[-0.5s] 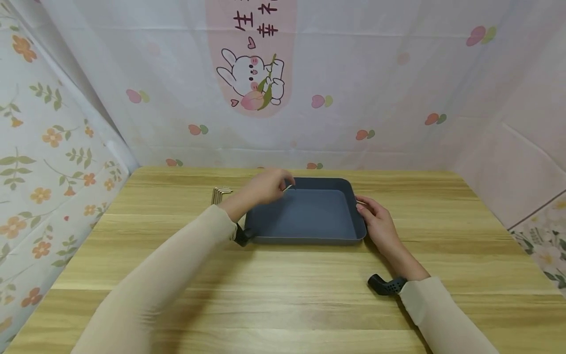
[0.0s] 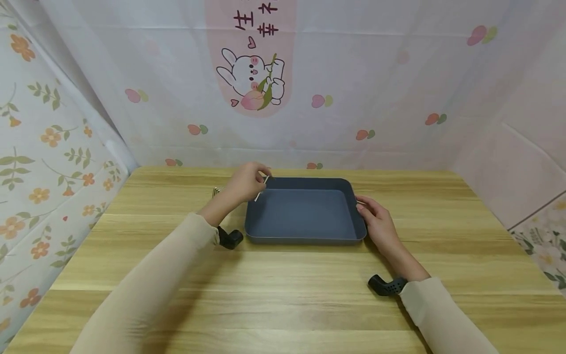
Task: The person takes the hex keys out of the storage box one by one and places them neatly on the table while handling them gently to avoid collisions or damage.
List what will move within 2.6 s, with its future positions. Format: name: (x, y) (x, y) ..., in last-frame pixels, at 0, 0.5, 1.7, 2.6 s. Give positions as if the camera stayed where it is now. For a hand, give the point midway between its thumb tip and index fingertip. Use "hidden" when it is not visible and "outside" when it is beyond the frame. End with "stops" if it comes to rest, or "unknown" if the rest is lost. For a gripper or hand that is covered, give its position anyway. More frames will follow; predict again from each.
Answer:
silver hex key: (262, 188) (241, 174) (210, 191) (213, 200)
left hand: (271, 181) (247, 166) (214, 183) (212, 187)

